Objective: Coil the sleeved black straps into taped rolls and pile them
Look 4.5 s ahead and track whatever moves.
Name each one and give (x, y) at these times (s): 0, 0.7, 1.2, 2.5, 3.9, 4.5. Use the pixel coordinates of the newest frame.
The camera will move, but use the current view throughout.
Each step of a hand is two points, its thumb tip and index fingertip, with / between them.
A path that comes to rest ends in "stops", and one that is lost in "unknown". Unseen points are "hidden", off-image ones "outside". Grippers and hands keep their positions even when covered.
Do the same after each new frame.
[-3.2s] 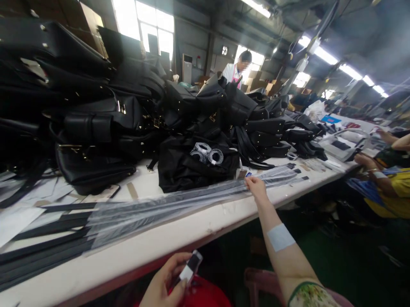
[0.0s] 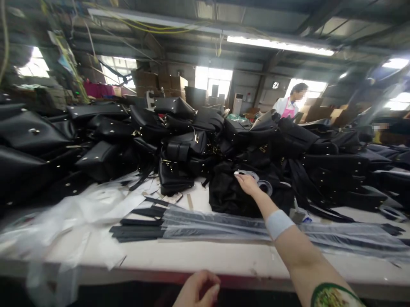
sleeved black strap: hidden (212, 234) (216, 234) outside (256, 274) (267, 282)
left hand: (218, 286)/(217, 287) (185, 239)/(187, 243) (190, 245)/(191, 250) outside (241, 283)/(246, 277) (274, 283)/outside
right hand: (240, 175)/(238, 175) (233, 234)/(232, 226) (240, 226)/(238, 223) outside (287, 282)/outside (266, 286)/(256, 277)

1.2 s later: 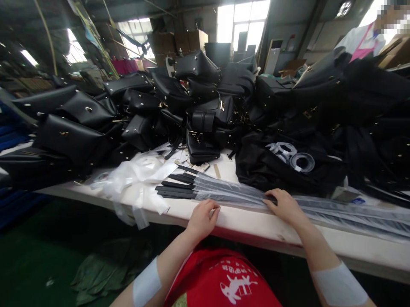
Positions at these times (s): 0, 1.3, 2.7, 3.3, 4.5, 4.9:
sleeved black strap: (242, 203) (277, 286) (285, 243) (297, 251) (301, 255) (294, 241)
left hand: (218, 209)/(219, 213) (279, 291)/(274, 296) (267, 246)/(272, 242) (309, 255)/(311, 277) (304, 241)/(302, 271) (299, 254)/(285, 247)
right hand: (267, 198)/(265, 196) outside/(288, 294) (324, 258)/(306, 276) (293, 252)/(283, 244) (299, 264)/(295, 238) (323, 284)/(298, 288)

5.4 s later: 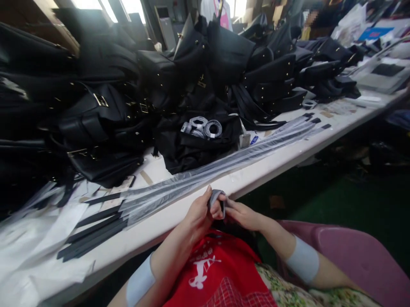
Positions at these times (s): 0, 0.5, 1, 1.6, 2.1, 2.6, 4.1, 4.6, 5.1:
sleeved black strap: (217, 201) (216, 205) (209, 195) (218, 208) (208, 203) (202, 210) (169, 275) (175, 261) (183, 255)
small paper strip: (147, 178) (147, 178) (147, 178) (147, 178) (147, 178) (147, 178) (146, 172) (170, 210) (194, 243)
left hand: (211, 185)/(224, 199) (225, 210)/(218, 219) (195, 177)/(214, 189) (215, 195)/(223, 221) (195, 184)/(210, 201) (198, 194)/(202, 195) (161, 256)/(175, 250) (166, 243)/(179, 240) (176, 236)/(188, 235)
right hand: (224, 211)/(218, 212) (239, 203)/(234, 209) (213, 236)/(209, 241) (228, 195)/(227, 201) (212, 200)/(209, 204) (204, 217)/(203, 205) (146, 175)/(149, 175) (167, 217)/(172, 220) (187, 248)/(196, 246)

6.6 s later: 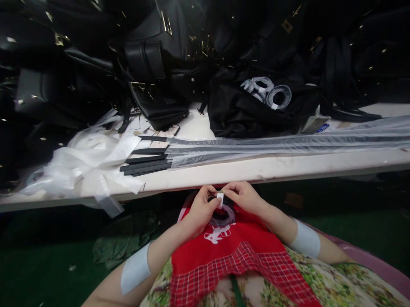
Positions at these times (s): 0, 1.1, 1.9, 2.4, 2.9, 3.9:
sleeved black strap: (222, 214) (229, 193) (246, 204) (255, 211) (245, 194) (243, 195)
small paper strip: (220, 200) (231, 185) (250, 203) (261, 213) (246, 196) (246, 195)
left hand: (221, 199)/(215, 195) (232, 185)/(231, 183) unknown
right hand: (223, 192)/(219, 195) (241, 200)/(230, 184) (328, 103)/(321, 113) (321, 121)/(320, 130) (263, 174)/(264, 176) (250, 201)/(251, 206)

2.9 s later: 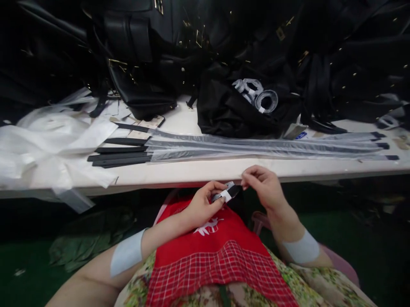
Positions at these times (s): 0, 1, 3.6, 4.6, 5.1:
sleeved black strap: (225, 194) (223, 194) (285, 74) (249, 84) (249, 84)
sleeved black strap: (247, 141) (247, 141) (247, 141) (206, 146) (237, 184)
small paper strip: (225, 195) (225, 195) (285, 60) hidden hidden
left hand: (227, 200)/(227, 192) (224, 199)/(226, 189) (213, 187)/(214, 184) (167, 136)/(172, 137) unknown
right hand: (245, 175)/(246, 177) (230, 201)/(230, 205) (276, 82)/(283, 61) (224, 153)/(226, 138) (275, 174)/(270, 172)

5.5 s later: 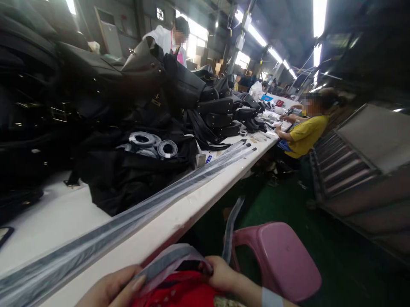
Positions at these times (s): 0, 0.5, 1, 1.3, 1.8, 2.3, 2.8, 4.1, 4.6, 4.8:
sleeved black strap: (179, 253) (176, 281) (165, 295) (169, 282) (165, 266) (172, 241) (183, 249) (153, 258) (179, 244) (171, 246)
right hand: (202, 279)/(199, 271) (188, 258)/(203, 259) (177, 268)/(191, 272) (184, 251)/(196, 257) (184, 252)/(190, 256) (183, 249)/(185, 274) (181, 243)/(174, 233) outside (184, 242)/(178, 229) (166, 281)/(173, 295)

